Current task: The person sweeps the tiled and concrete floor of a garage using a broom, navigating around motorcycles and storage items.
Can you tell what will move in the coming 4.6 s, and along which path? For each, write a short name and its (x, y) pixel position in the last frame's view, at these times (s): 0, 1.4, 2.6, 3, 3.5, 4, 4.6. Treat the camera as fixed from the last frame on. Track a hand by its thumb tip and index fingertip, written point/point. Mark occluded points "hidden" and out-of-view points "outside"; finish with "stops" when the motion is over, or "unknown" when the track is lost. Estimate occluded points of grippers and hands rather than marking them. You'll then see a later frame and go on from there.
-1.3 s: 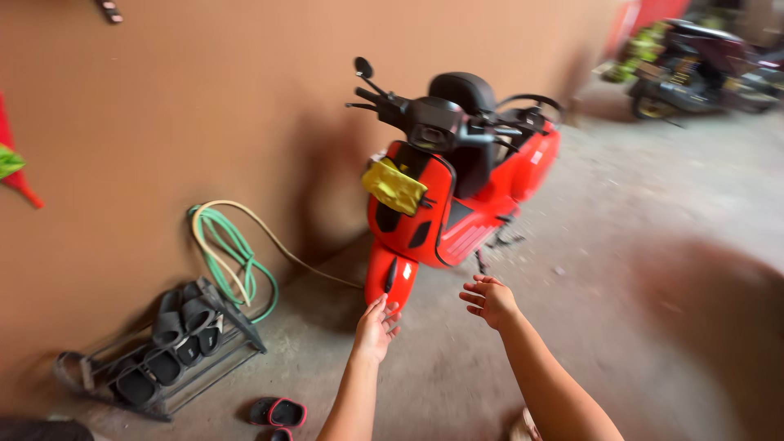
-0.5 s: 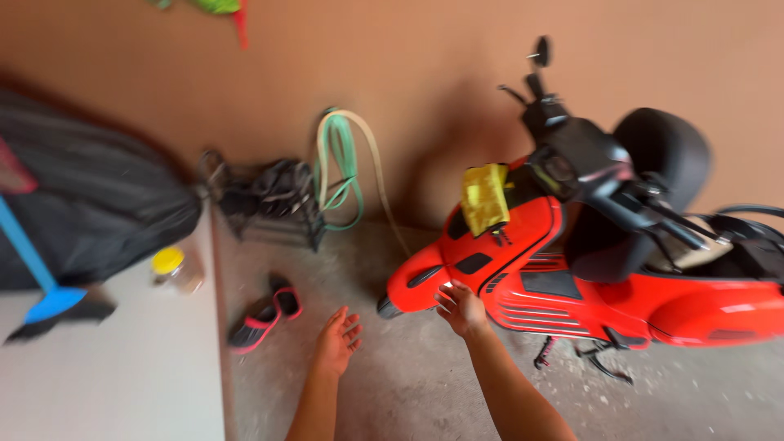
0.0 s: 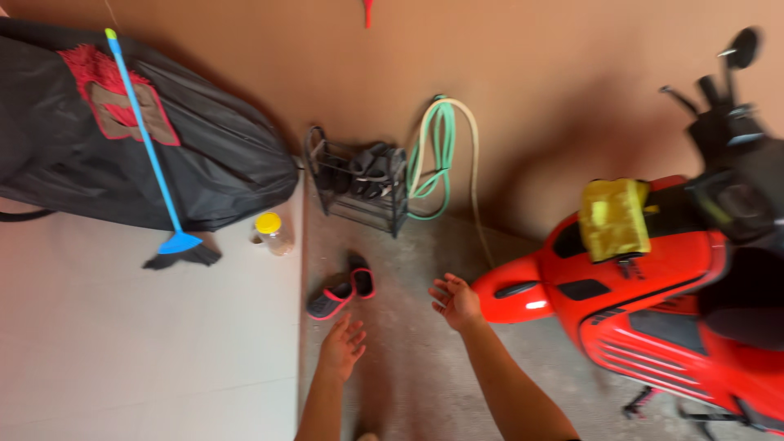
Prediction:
black clog with red trim: (361, 278) (361, 278) (345, 239) (344, 168) (332, 157) (330, 151) (330, 151)
black clog with red trim: (330, 299) (330, 299) (337, 268) (359, 218) (364, 168) (353, 164) (349, 160)
left hand: (345, 319)/(349, 314) (324, 271)/(313, 272) (337, 274)/(335, 277) (355, 211)/(354, 208) (362, 162)/(361, 158) (351, 170)/(354, 162) (432, 132)/(431, 125)
right hand: (449, 284)/(447, 277) (367, 228)/(367, 230) (352, 241)/(349, 240) (349, 169)/(349, 151) (339, 153)/(335, 144) (358, 149)/(363, 142) (446, 130)/(444, 136)

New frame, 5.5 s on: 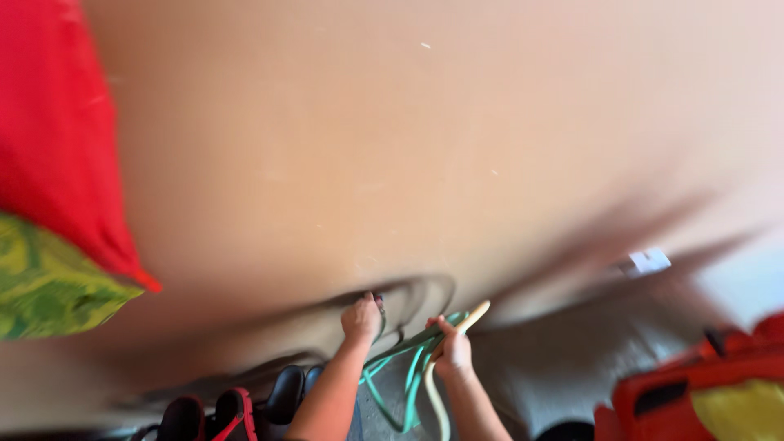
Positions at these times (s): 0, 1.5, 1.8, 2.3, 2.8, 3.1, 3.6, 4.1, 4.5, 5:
green and beige garden hose: (425, 353) outside outside outside outside outside (512, 334) (395, 389) stops
left hand: (379, 300)/(370, 302) outside outside outside outside outside/(513, 432) (389, 300)/(375, 295) (383, 306)/(385, 298) (347, 319)/(339, 328) outside
right hand: (442, 319)/(437, 321) outside outside outside outside outside (481, 312)/(496, 312) (439, 309)/(442, 313) (366, 318)/(359, 320) outside

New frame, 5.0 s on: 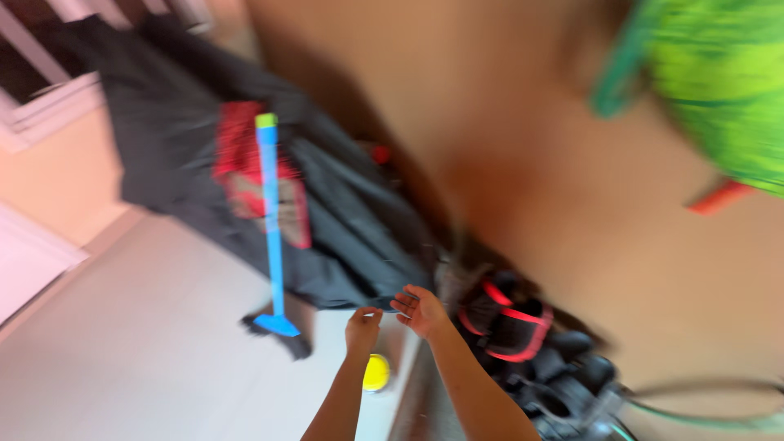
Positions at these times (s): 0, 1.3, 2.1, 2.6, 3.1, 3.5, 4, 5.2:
blue broom with black bristles: (273, 233) (222, 320) outside outside outside outside hidden hidden
left hand: (380, 313)/(376, 315) (227, 316)/(203, 322) outside outside outside outside outside unknown
right hand: (411, 288)/(407, 289) (155, 356)/(176, 341) outside outside outside unknown

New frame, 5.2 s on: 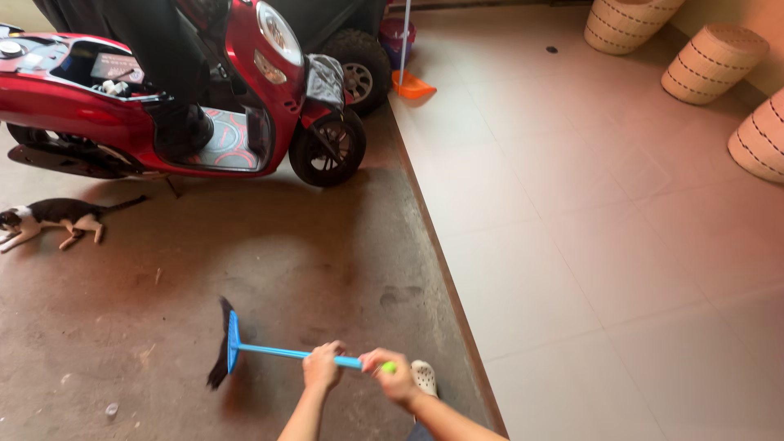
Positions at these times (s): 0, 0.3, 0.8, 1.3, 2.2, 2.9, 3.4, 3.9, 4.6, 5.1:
blue broom with black bristles: (298, 354) (415, 268) (362, 268) (398, 195) (281, 193) (303, 142) (214, 212) (243, 145) (89, 204) (216, 347)
left hand: (345, 353)/(344, 350) (435, 271)/(436, 263) (384, 275)/(382, 270) (419, 200)/(420, 198) (324, 190)/(321, 189) (318, 155)/(317, 158) (248, 210)/(245, 211) (259, 151)/(258, 153) (136, 196)/(125, 195) (199, 332)/(199, 332)
right hand: (368, 363)/(366, 371) (430, 261)/(428, 268) (397, 251)/(402, 261) (419, 178)/(414, 184) (330, 170)/(328, 171) (290, 124)/(301, 133) (245, 168)/(254, 178) (228, 144)/(236, 146) (97, 158)/(120, 168) (169, 312)/(187, 306)

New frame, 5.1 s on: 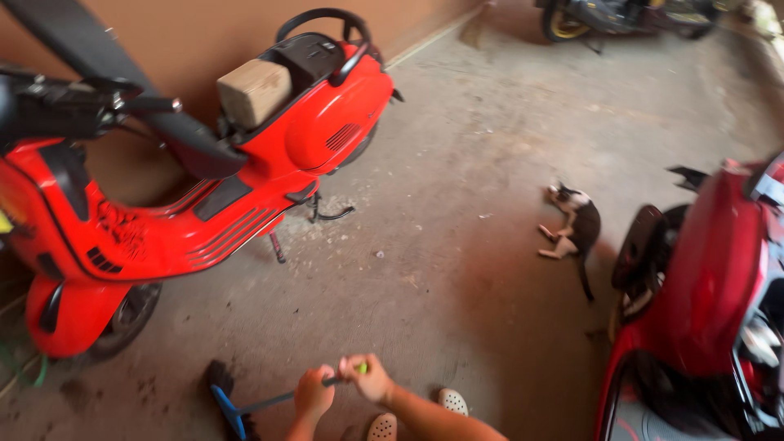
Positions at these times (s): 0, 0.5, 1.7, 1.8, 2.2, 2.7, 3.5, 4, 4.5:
blue broom with black bristles: (288, 396) (479, 303) (416, 243) (438, 225) (398, 233) (430, 225) (598, 188) (595, 157) (566, 92)
left hand: (333, 369)/(335, 368) (514, 299)/(516, 294) (450, 247)/(449, 241) (463, 240)/(463, 236) (422, 236)/(418, 233) (456, 229)/(457, 222) (625, 187)/(629, 185) (612, 173)/(617, 167) (565, 121)/(565, 118)
right hand: (339, 362)/(342, 379) (510, 300)/(513, 312) (432, 239)/(435, 246) (435, 244)/(439, 250) (413, 235)/(428, 241) (471, 209)/(473, 223) (657, 136)/(662, 154) (627, 133)/(628, 147) (576, 77)/(588, 88)

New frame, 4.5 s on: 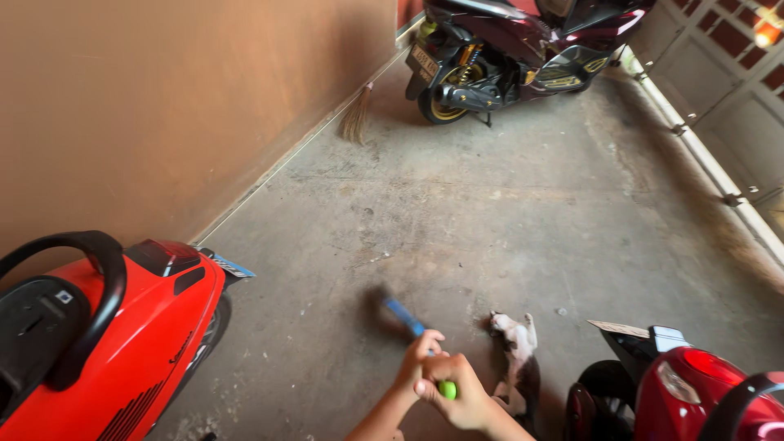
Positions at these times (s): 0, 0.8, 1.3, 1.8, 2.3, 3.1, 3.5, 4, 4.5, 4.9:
blue broom with black bristles: (424, 342) (442, 275) (387, 229) (386, 198) (525, 171) (600, 192) (624, 211) (617, 190) (636, 197) (670, 208)
small clear plastic scrap: (561, 311) (561, 311) (561, 311) (561, 311) (561, 311) (561, 311) (561, 311) (591, 282) (623, 250) (656, 194)
left hand: (441, 350)/(440, 341) (451, 296)/(452, 286) (406, 236)/(402, 238) (418, 208)/(414, 205) (530, 200)/(524, 200) (619, 199)/(618, 195) (611, 221)/(609, 220) (613, 207)/(611, 206) (623, 209)/(632, 203) (621, 221)/(623, 221)
right hand: (417, 386)/(441, 394) (416, 295)/(422, 302) (408, 210)/(414, 222) (417, 191)/(415, 199) (518, 161)/(517, 169) (640, 222)/(645, 232) (598, 296)/(593, 304) (546, 321)/(550, 320) (610, 251)/(611, 254) (652, 198)/(663, 198)

